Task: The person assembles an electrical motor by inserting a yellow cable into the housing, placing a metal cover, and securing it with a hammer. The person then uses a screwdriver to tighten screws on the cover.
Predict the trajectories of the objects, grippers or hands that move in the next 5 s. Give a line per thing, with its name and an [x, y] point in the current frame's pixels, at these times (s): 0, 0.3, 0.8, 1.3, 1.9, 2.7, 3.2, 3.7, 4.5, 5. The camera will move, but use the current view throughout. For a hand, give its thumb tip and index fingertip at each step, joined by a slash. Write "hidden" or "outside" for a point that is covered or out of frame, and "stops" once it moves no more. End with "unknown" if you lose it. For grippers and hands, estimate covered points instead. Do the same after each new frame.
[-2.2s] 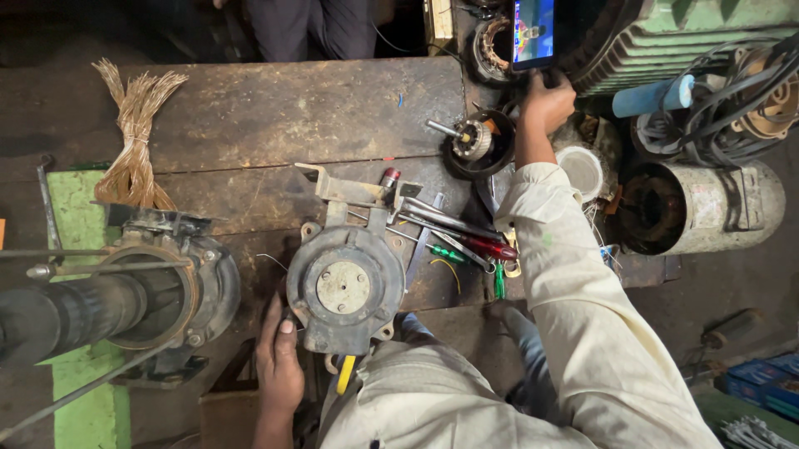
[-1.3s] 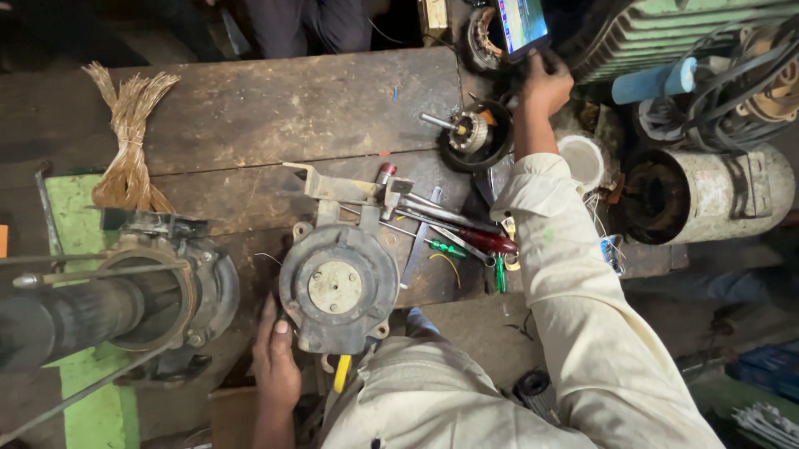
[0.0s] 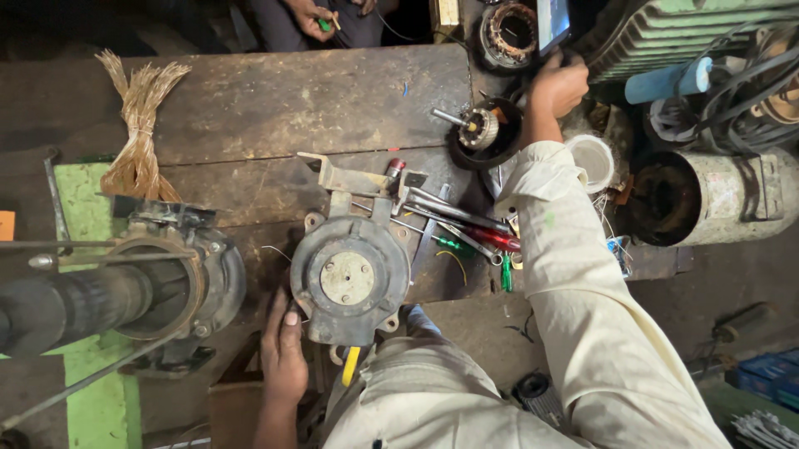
metal hammer: [443, 206] [443, 206] [443, 206] [443, 206] [443, 206] [430, 212] [477, 238] [493, 344] [392, 235] [403, 296]
left hand: [289, 314]/[286, 287] [286, 316]/[286, 286] [292, 316]/[287, 290] [290, 317]/[287, 289] [287, 321]/[287, 284] [284, 312]/[279, 277] [278, 297]/[276, 257] [285, 294]/[275, 257] stops
right hand: [555, 50]/[565, 52] [556, 46]/[568, 47] [550, 51]/[574, 48] [540, 68]/[565, 62] [539, 74]/[605, 40] [459, 229]/[466, 208] [527, 265]/[533, 250] [506, 434]/[543, 373] [438, 289]/[444, 224] [462, 378]/[469, 319]

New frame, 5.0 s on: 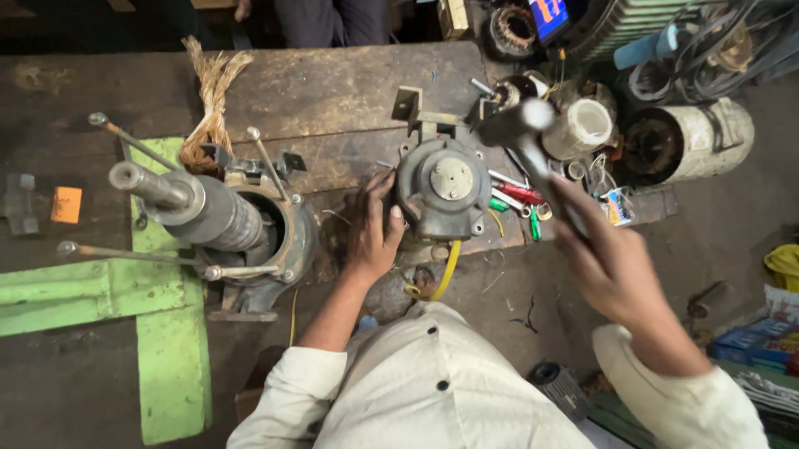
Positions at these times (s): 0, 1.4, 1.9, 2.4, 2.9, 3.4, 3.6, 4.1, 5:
metal hammer: [532, 156] [548, 184] [558, 197] stops
yellow cable: [446, 276] [446, 276] [446, 276] [446, 276] [438, 274] [508, 274] [507, 279] [486, 410] outside
grey motor housing with round cover and bracket: [448, 182] [450, 240] stops
left hand: [398, 208]/[390, 179] [378, 304]/[374, 293] [388, 343]/[381, 331] [355, 366]/[349, 354] [327, 413]/[323, 400] [324, 419]/[319, 407] [323, 415]/[318, 404] [580, 432]/[566, 378] outside
right hand: [565, 237]/[567, 187] [558, 219]/[560, 188] [455, 219]/[445, 206] [491, 231]/[485, 219] [417, 302]/[416, 290] [531, 289]/[535, 284] [531, 298]/[532, 295] [587, 370]/[592, 364] [639, 358]/[622, 346]

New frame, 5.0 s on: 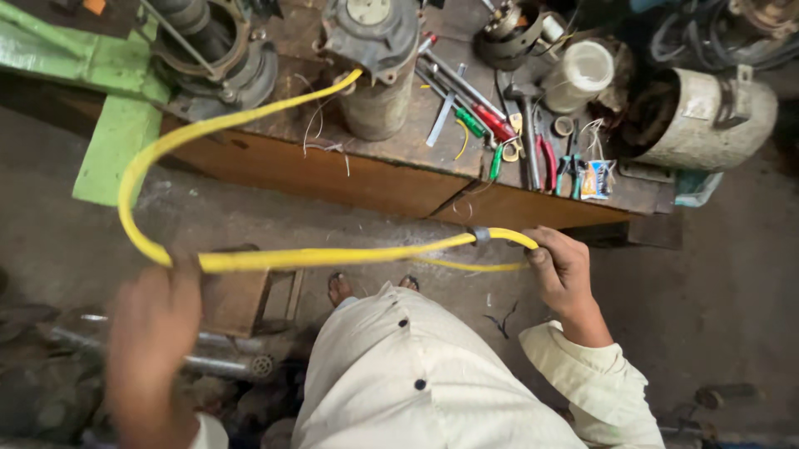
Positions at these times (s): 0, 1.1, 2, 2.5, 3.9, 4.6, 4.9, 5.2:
yellow cable: [262, 259] [289, 305] [275, 234] [304, 201] [405, 195] [361, 133] [366, 114] [361, 107]
grey motor housing with round cover and bracket: [372, 37] [372, 37] [372, 37] [372, 37] [372, 37] [372, 37] [372, 37] [396, 27]
small black rubber grommet: [481, 234] hidden hidden hidden hidden [376, 96] [380, 89] [382, 80]
left hand: [200, 265]/[192, 238] [426, 321]/[400, 306] [355, 330]/[357, 304] [324, 328]/[320, 288] [397, 100]/[390, 93] [350, 48]/outside outside outside
right hand: [531, 250]/[522, 240] [596, 265]/[601, 272] [465, 333]/[467, 328] [378, 405]/[401, 409] [407, 283]/[426, 277] [361, 132]/[366, 137] [376, 103]/[381, 112] [380, 94]/[386, 101]

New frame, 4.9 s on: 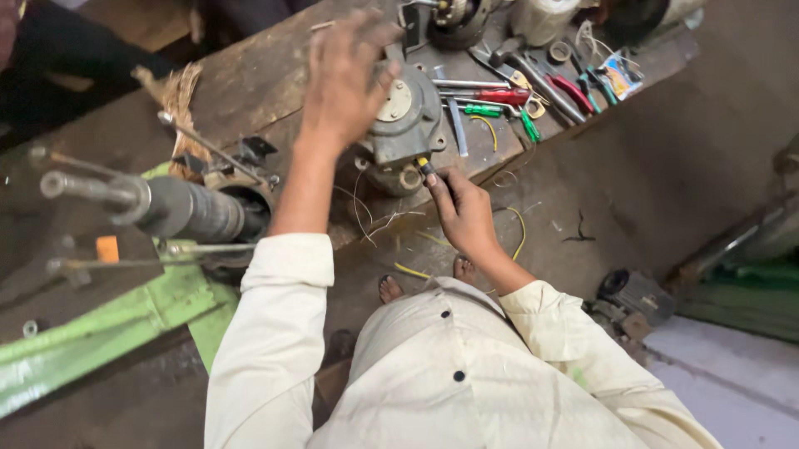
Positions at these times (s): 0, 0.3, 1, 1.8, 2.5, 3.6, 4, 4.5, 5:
yellow cable: [439, 200] [437, 200] [458, 155] [466, 158] [470, 159] [468, 157] [464, 155] [462, 174] [462, 173]
grey motor housing with round cover and bracket: [393, 110] [396, 112] [398, 113] [407, 114] [403, 110] [403, 115] [400, 112] [403, 126] [410, 114]
small black rubber grommet: [427, 170] [428, 163] [452, 141] [456, 149] [460, 150] hidden hidden [448, 160] [452, 150]
left hand: [396, 72]/[391, 31] [369, 41]/[358, 39] [404, 58]/[387, 40] [408, 57]/[404, 47] [437, 143]/[455, 115] [447, 156]/[460, 143] [443, 163]/[455, 147] [422, 81]/[410, 56] [428, 77]/[419, 69]
right hand: [433, 182]/[435, 184] [435, 175]/[437, 175] [454, 156]/[459, 146] [462, 161]/[477, 165] [478, 167]/[486, 173] [473, 161]/[479, 147] [470, 165]/[479, 158] [450, 174]/[462, 156] [457, 163]/[466, 151]

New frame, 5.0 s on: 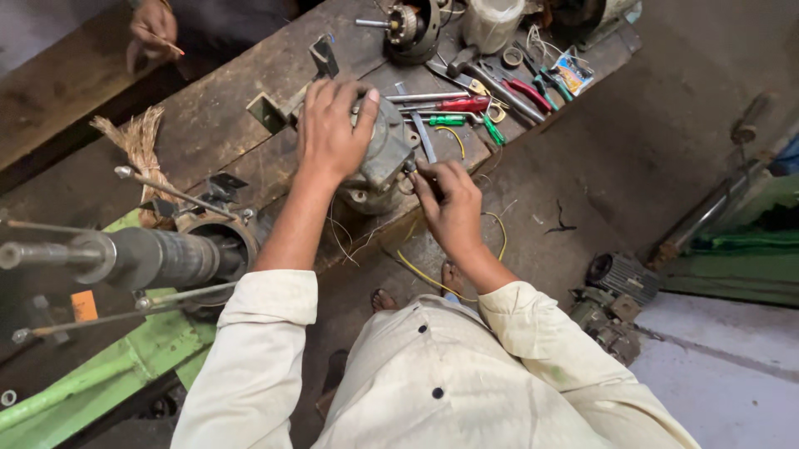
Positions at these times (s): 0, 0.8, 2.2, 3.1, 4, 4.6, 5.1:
left hand: [374, 98]/[365, 91] [380, 99]/[370, 92] [412, 155]/[410, 133] [395, 84]/[376, 87] [395, 88]/[378, 89] stops

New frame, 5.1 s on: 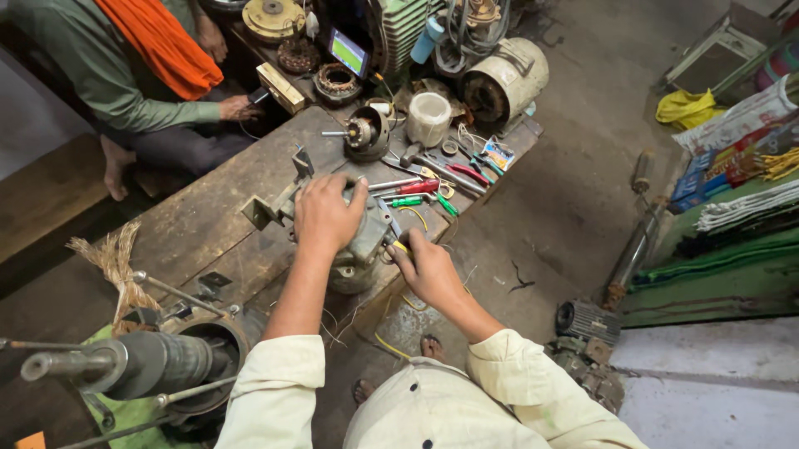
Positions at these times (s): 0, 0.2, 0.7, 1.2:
yellow cable: [401, 248] [401, 246] [403, 250] [419, 268]
left hand: [364, 180]/[348, 180] [364, 180]/[349, 182] [359, 182]/[351, 176] [388, 262]/[378, 237]
right hand: [391, 249]/[405, 244] [392, 247]/[402, 240] [395, 252]/[400, 240] [448, 252]/[451, 244]

